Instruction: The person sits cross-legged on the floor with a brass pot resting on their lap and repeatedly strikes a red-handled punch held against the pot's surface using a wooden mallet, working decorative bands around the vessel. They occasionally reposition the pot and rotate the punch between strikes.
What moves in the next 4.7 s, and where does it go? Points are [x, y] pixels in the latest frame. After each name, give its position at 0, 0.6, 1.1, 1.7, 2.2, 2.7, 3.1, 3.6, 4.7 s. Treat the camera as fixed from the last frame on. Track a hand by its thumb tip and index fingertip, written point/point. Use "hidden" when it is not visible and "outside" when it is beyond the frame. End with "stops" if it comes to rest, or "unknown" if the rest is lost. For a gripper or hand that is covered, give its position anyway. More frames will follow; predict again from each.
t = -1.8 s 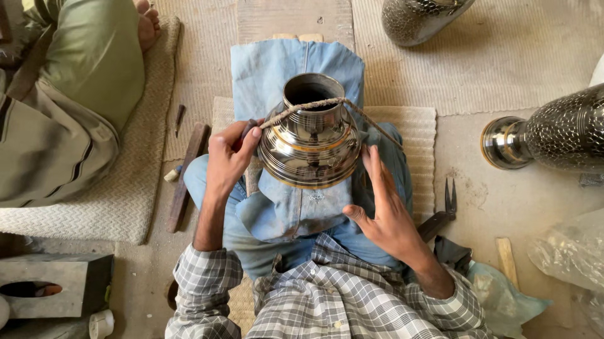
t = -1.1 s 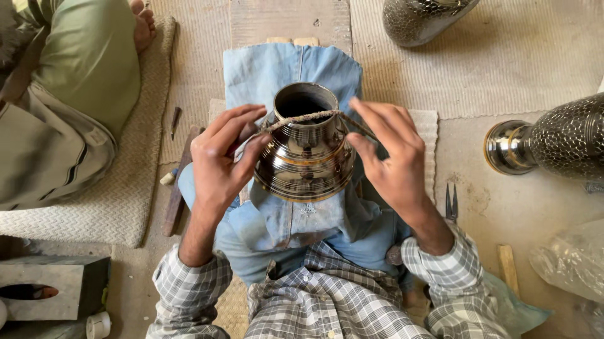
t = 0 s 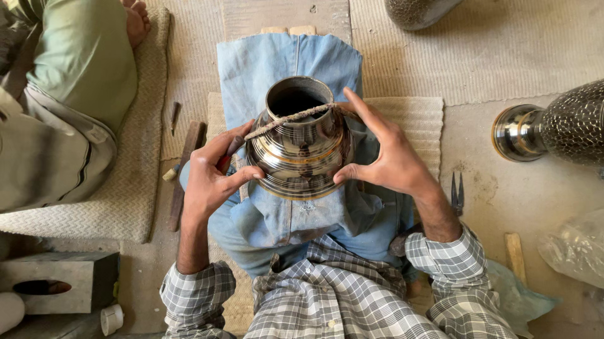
red-handled punch: [232, 149] [228, 158] [226, 153] [266, 134] [255, 152] [282, 149] [308, 148] [308, 148] [315, 156]
dark wooden mallet stick: [404, 242] [404, 242] [404, 242] [404, 242] [404, 242] [447, 207] [593, 186] [561, 116] hidden
thin twisted rope: [310, 112] [310, 112] [303, 109] [299, 117] [326, 113] stops
left hand: [266, 178]/[249, 123] [270, 187]/[242, 132] [269, 183]/[244, 132] [268, 120]/[271, 115] [255, 163]/[261, 146] [311, 163]/[283, 126] [321, 160]/[310, 128] [321, 158]/[306, 122] [326, 159]/[326, 131]
right hand: [332, 193]/[347, 91] [340, 189]/[336, 82] [338, 168]/[331, 89] [320, 108]/[320, 96] [424, 194]/[417, 173] [433, 218]/[438, 204] [481, 207]/[492, 145] [447, 182]/[475, 149] [473, 163]/[458, 117]

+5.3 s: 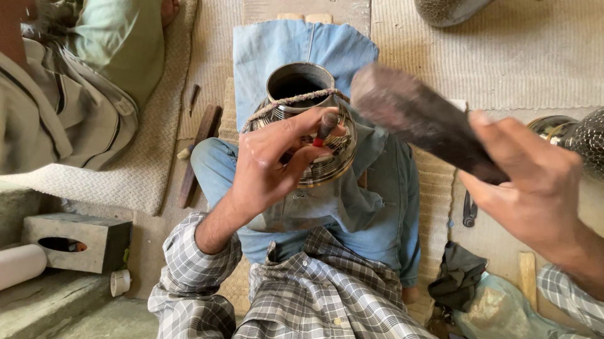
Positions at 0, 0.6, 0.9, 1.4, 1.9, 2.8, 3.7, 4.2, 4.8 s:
red-handled punch: [323, 133] [304, 142] [312, 134] [325, 141] [340, 159] [292, 142] hidden hidden [317, 153]
dark wooden mallet stick: hidden hidden hidden [367, 144] [375, 170] [358, 159] [352, 182] [388, 160] hidden
left hand: [324, 148]/[332, 106] [314, 143]/[297, 114] [316, 148]/[308, 111] [321, 157]/[327, 121] [324, 172]/[349, 142] [299, 153]/[288, 118] [303, 204]/[269, 193] [293, 174]/[240, 160] [320, 159]/[315, 147]
right hand: [460, 163]/[476, 109] [488, 154]/[418, 99] [467, 157]/[453, 88] [447, 170]/[437, 114] [433, 183]/[458, 141] [448, 173]/[441, 132] [457, 199]/[372, 175] [473, 166]/[382, 144] [487, 171]/[428, 109]

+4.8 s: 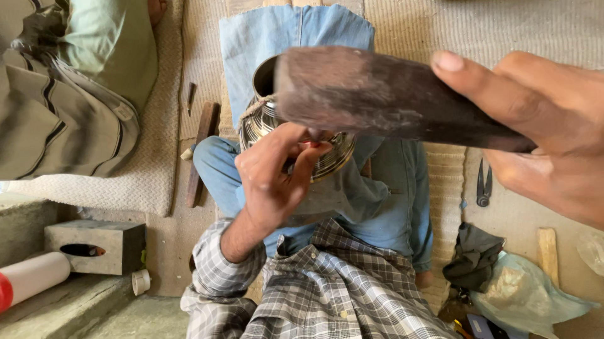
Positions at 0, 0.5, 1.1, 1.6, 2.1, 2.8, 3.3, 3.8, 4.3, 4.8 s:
red-handled punch: [314, 139] [367, 155] [340, 129] [349, 158] [315, 145] hidden hidden [311, 159] [322, 165] hidden
dark wooden mallet stick: [401, 100] [480, 159] [468, 165] [475, 164] [412, 118] [340, 166] [331, 169] [405, 146] [405, 148] [378, 168]
left hand: [318, 145]/[310, 133] [342, 165]/[380, 136] [333, 152]/[352, 110] [336, 171]/[367, 140] [308, 155]/[313, 127] [291, 177]/[249, 173] [291, 176]/[234, 179] [316, 163]/[314, 145] [315, 165]/[326, 153] [298, 172]/[262, 162]
right hand: [495, 145]/[427, 83] [451, 176]/[487, 148] [426, 192]/[472, 157] [451, 181]/[493, 164] [455, 163]/[447, 114] [428, 190]/[331, 167] [438, 181]/[333, 164] [484, 178]/[423, 125] [473, 180]/[445, 132] [478, 179]/[384, 165]

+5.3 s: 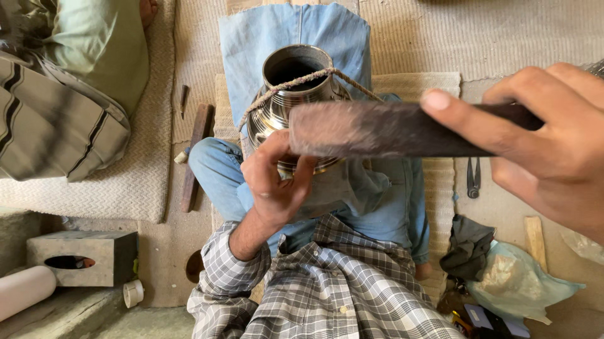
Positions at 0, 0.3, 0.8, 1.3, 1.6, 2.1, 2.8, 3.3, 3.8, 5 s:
red-handled punch: hidden hidden [360, 139] [312, 154] [283, 206] [233, 296] [248, 90] [270, 94] [258, 102] [251, 88]
dark wooden mallet stick: [411, 130] [408, 135] [483, 140] [462, 168] [473, 184] [489, 188] [489, 126] [504, 65] [416, 90] [376, 8]
left hand: [313, 149]/[291, 138] [320, 150]/[310, 137] [332, 149]/[361, 123] [323, 157]/[341, 135] outside/[347, 327] [264, 259]/[292, 260] [265, 119]/[249, 72] [276, 124]/[266, 66] [267, 126]/[257, 73] [263, 115]/[247, 65]
right hand: [503, 142]/[435, 102] [499, 149]/[437, 100] [476, 168]/[497, 119] [432, 184]/[471, 160] [405, 176]/[465, 158] [417, 179]/[485, 165] [422, 183]/[467, 139] [440, 144]/[491, 90] [467, 128]/[467, 58] [423, 73]/outside

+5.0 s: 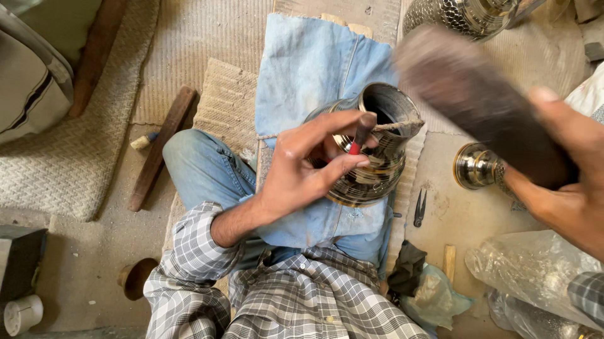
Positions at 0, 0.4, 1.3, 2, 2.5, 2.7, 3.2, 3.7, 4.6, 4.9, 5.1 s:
red-handled punch: [360, 137] [384, 156] [401, 200] [421, 178] [381, 157] [373, 166] [350, 171] [351, 180] [381, 171] [404, 189] [415, 207]
dark wooden mallet stick: [486, 108] [536, 142] [499, 226] [506, 204] [566, 112] [452, 145] [471, 103] [423, 147] [472, 137] [496, 189] [508, 218]
left hand: [361, 164]/[368, 118] [375, 176]/[396, 131] [383, 213]/[426, 190] [408, 185]/[447, 170] [377, 174]/[392, 137] [375, 175]/[384, 139] [359, 178]/[350, 155] [356, 185]/[333, 167] [381, 184]/[383, 153] [386, 197]/[420, 176] [385, 202]/[438, 194]
right hand: [503, 167]/[529, 101] [524, 188]/[571, 151] [500, 236]/[523, 215] [508, 217]/[558, 209] [515, 169]/[536, 151] [513, 177]/[515, 129] [514, 163]/[510, 92] [519, 173]/[446, 141] [517, 173]/[514, 111] [516, 206]/[525, 170] [511, 228]/[531, 212]

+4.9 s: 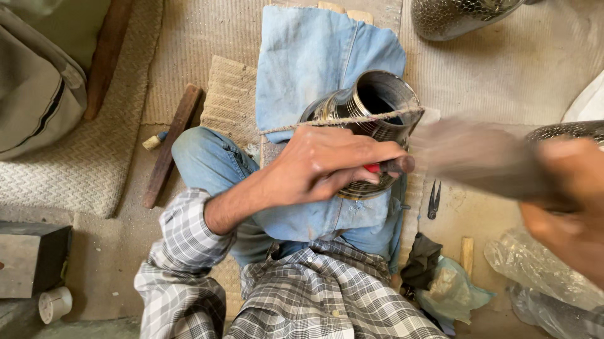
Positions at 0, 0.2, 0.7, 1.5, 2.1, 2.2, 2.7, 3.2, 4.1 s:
red-handled punch: [384, 167] [396, 185] [401, 187] [386, 168] [342, 127] [335, 126] [314, 130] [335, 128] [374, 181]
dark wooden mallet stick: [491, 165] [504, 196] [476, 206] [573, 220] [537, 64] [432, 91] [397, 69] [454, 82] [469, 192]
left hand: [368, 177]/[397, 152] [367, 182]/[416, 169] [384, 197]/[438, 184] [367, 178]/[411, 156] [345, 143]/[345, 103] [340, 142]/[338, 103] [334, 143]/[313, 109] [348, 145]/[338, 106] [344, 174]/[400, 171]
right hand: [515, 183]/[518, 142] [511, 207]/[526, 187] [472, 204]/[518, 202] [510, 195]/[559, 188] [518, 137]/[520, 104] [516, 125]/[510, 77] [517, 103]/[414, 46] [538, 123]/[506, 49] [507, 201]/[522, 187]

